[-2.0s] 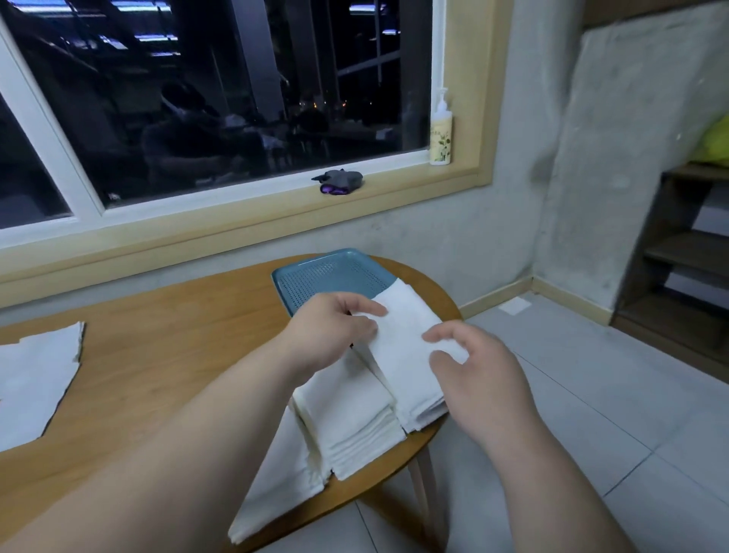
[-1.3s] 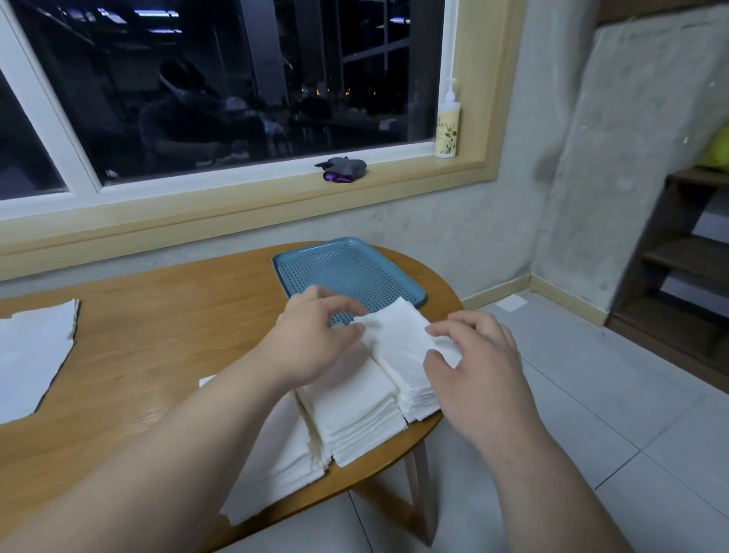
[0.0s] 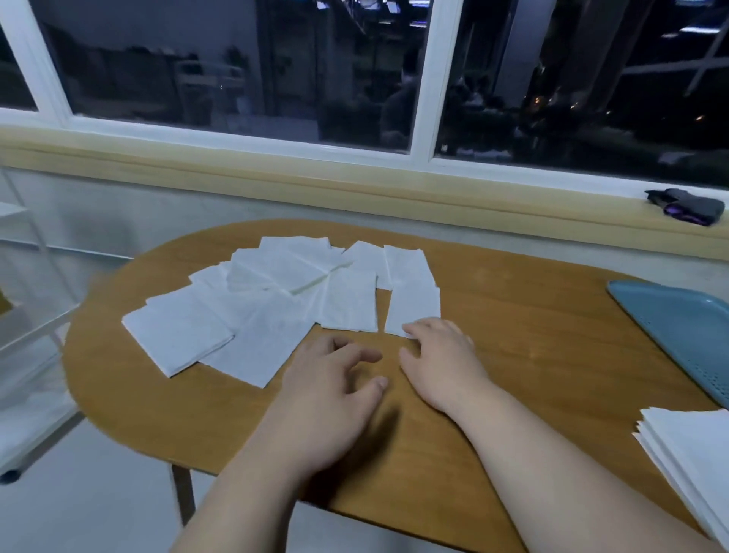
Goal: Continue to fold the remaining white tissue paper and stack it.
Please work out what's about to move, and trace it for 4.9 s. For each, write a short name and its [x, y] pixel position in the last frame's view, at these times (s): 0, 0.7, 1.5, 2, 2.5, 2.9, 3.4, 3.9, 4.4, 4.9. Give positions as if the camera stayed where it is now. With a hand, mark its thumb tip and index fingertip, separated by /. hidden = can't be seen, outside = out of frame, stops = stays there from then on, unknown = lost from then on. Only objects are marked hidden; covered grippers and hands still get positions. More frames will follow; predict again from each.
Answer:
folded white tissue: [412, 308] [433, 425] [432, 471] stops
folded white tissue: [408, 267] [408, 267] [408, 267] [408, 267] [411, 280] [421, 308] [423, 366] [425, 366] [421, 368] [459, 430]
left hand: [384, 372]/[383, 353] [410, 420]/[415, 362] [399, 416]/[394, 368] [382, 362]/[380, 340] [376, 352]/[376, 334] [382, 367]/[381, 342] [399, 390]/[394, 342] [391, 389]/[389, 354] [393, 387]/[391, 354] [402, 377]/[409, 319]
right hand: [403, 342]/[402, 320] [471, 424]/[470, 437] [471, 418]/[461, 387] [412, 300]/[418, 282] [428, 292]/[425, 304] [455, 318]/[453, 329] [457, 386]/[456, 396] [433, 411]/[431, 384] [446, 388]/[444, 401] [499, 349]/[494, 363]

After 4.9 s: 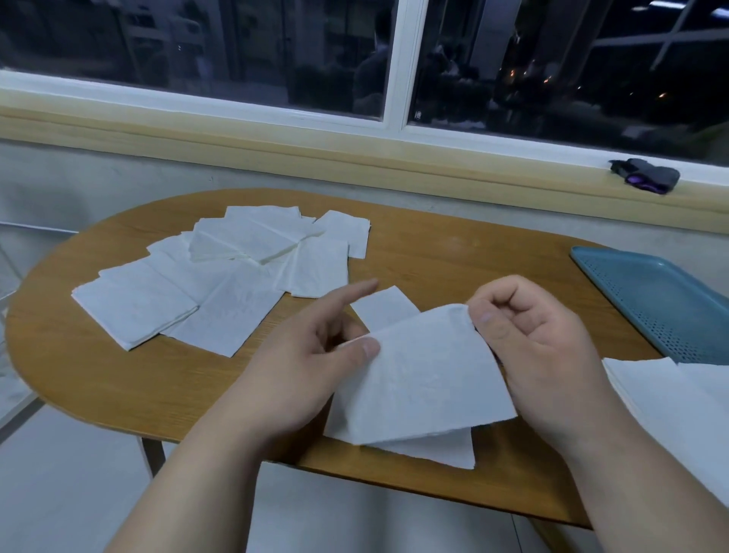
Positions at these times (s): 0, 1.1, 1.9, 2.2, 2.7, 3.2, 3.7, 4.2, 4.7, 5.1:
folded white tissue: [424, 376] [412, 416] [409, 430] [394, 448] [394, 448] [394, 448] hidden hidden hidden hidden
folded white tissue: [385, 308] [385, 308] [385, 308] [390, 324] [400, 368] [406, 392] [404, 418] [398, 423] [411, 432] [411, 432]
left hand: [373, 337]/[379, 280] [349, 374]/[367, 374] [354, 419]/[374, 390] [345, 378]/[361, 369] [378, 371]/[365, 274] [377, 375]/[379, 333] [359, 391]/[372, 390] [354, 396]/[364, 400] [319, 342]/[316, 340] [290, 319]/[286, 316]
right hand: [468, 304]/[463, 319] [457, 400]/[440, 393] [428, 361]/[419, 353] [417, 350]/[408, 363] [434, 332]/[428, 340] [444, 377]/[436, 330] [445, 397]/[426, 393] [446, 404]/[429, 396] [347, 299]/[341, 295] [291, 286]/[301, 281]

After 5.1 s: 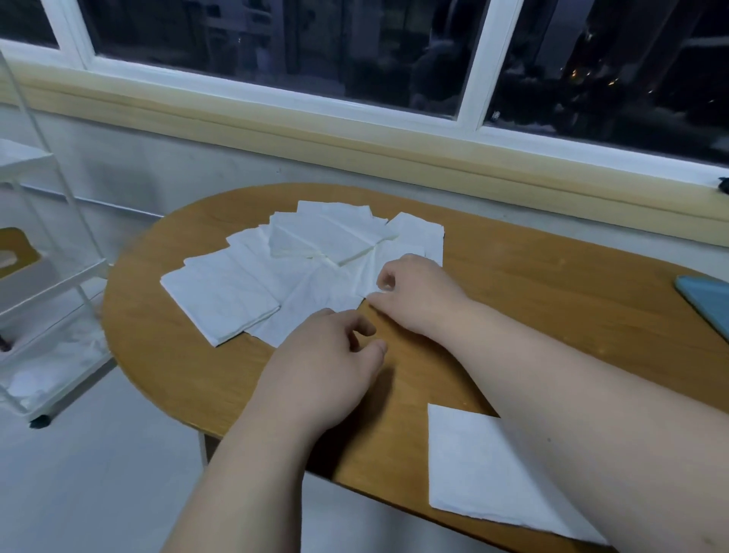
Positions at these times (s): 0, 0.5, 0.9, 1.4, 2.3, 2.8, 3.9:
folded white tissue: [393, 255] [384, 267] [390, 257] [506, 374] [508, 469] [513, 473] [513, 473]
folded white tissue: hidden hidden [402, 281] [402, 281] [402, 281] [402, 281] [415, 302]
left hand: [384, 334]/[377, 329] [383, 330]/[377, 328] [385, 327]/[378, 319] [442, 342]/[457, 292] [453, 420]/[460, 409] [436, 377]/[441, 378] [392, 319]/[368, 265]
right hand: [371, 292]/[380, 288] [391, 277]/[393, 290] [401, 249]/[404, 265] [567, 321]/[537, 336] [554, 461]/[534, 438] [503, 371]/[494, 361] [431, 285]/[434, 298]

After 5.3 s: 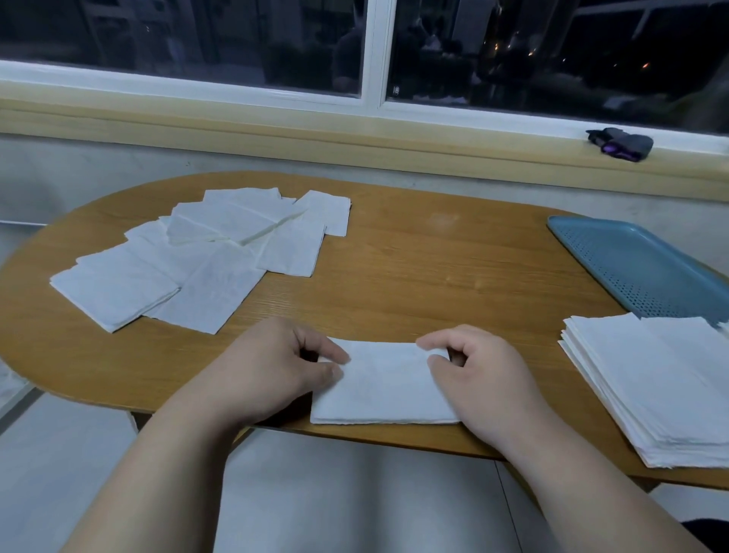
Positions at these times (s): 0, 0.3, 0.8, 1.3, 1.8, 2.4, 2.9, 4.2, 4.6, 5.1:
folded white tissue: [293, 247] [293, 247] [293, 247] [293, 247] [280, 247] [303, 254] [294, 250] [380, 383] hidden hidden
stack of folded white tissues: hidden hidden hidden hidden hidden hidden hidden hidden [373, 383] [453, 413]
left hand: [346, 366]/[353, 359] [344, 377]/[349, 364] [327, 343]/[329, 343] [257, 298]/[257, 292] [243, 288]/[250, 283] [257, 296]/[262, 293] [262, 291]/[261, 280] [346, 387]/[353, 369] [344, 362]/[335, 321] [396, 379]/[385, 367]
right hand: [436, 356]/[412, 343] [434, 360]/[408, 351] [414, 334]/[397, 329] [273, 262]/[273, 253] [292, 260]/[289, 269] [309, 270]/[317, 278] [300, 257]/[309, 268] [423, 364]/[406, 362] [403, 351]/[396, 335] [474, 393]/[474, 375]

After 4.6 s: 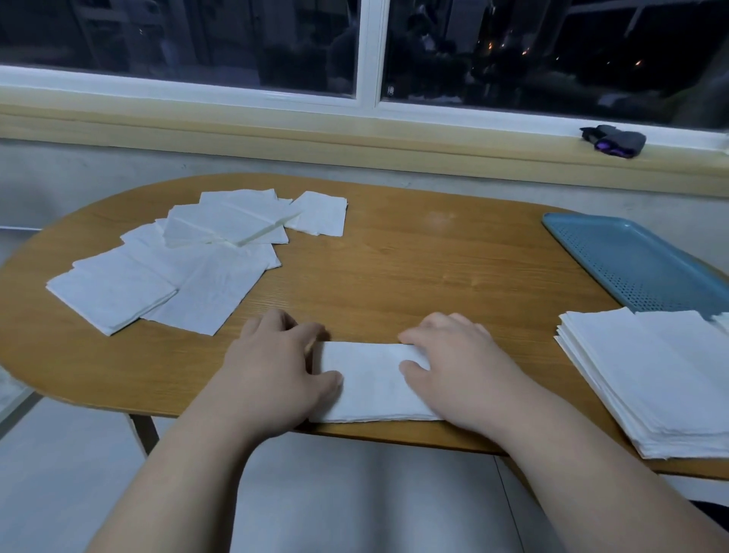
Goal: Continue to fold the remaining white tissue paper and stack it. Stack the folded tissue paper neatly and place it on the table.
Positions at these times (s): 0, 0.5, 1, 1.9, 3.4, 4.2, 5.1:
stack of folded white tissues: [371, 381] [450, 409] [698, 411] outside outside hidden hidden
folded white tissue: [320, 213] [320, 213] [320, 213] [320, 213] [320, 213] [323, 215] [368, 307]
left hand: [342, 361]/[332, 321] [394, 376]/[383, 365] [582, 330]/[575, 289] [691, 308]/[682, 283] [411, 318]/[405, 303] [302, 280]/[300, 271] [348, 310]/[346, 318]
right hand: [401, 348]/[394, 333] [471, 389]/[471, 371] [695, 410]/[666, 397] outside [452, 317]/[436, 298] [344, 232]/[341, 243] [407, 316]/[407, 309]

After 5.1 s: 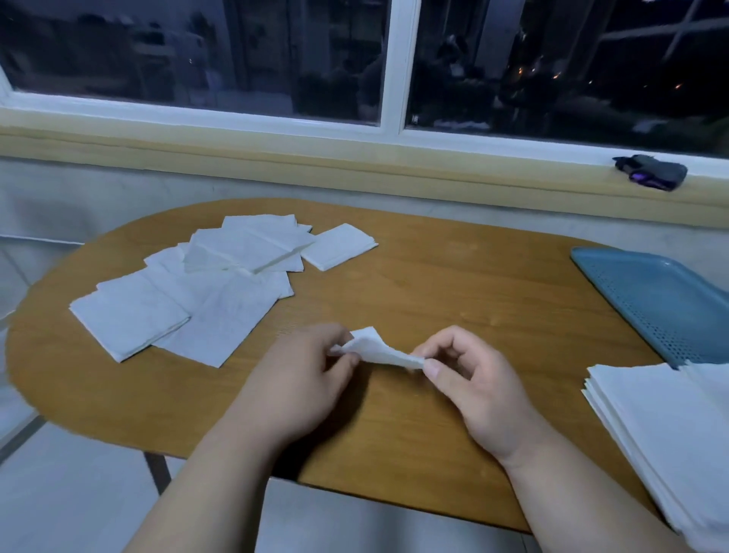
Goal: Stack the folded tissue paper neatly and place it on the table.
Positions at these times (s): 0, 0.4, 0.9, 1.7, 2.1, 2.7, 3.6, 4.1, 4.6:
folded white tissue: [377, 349] [409, 361] [369, 386] [373, 392] stops
folded white tissue: [337, 246] [337, 246] [337, 246] [316, 241] [337, 248] [329, 248] [326, 235] [335, 286] [350, 371]
left hand: [355, 352]/[353, 360] [375, 372]/[381, 313] [328, 367]/[338, 369] [302, 302]/[305, 301] [310, 302]/[313, 303] [314, 302]/[317, 304] [311, 302]/[314, 302] [316, 297]/[295, 245] [317, 345]/[332, 343]
right hand: [418, 363]/[417, 355] [439, 342]/[449, 307] [430, 370]/[413, 375] [316, 261]/[322, 262] [356, 265]/[355, 273] [337, 262]/[337, 269] [350, 232]/[346, 242] [406, 233]/[392, 238] [414, 361]/[391, 358]

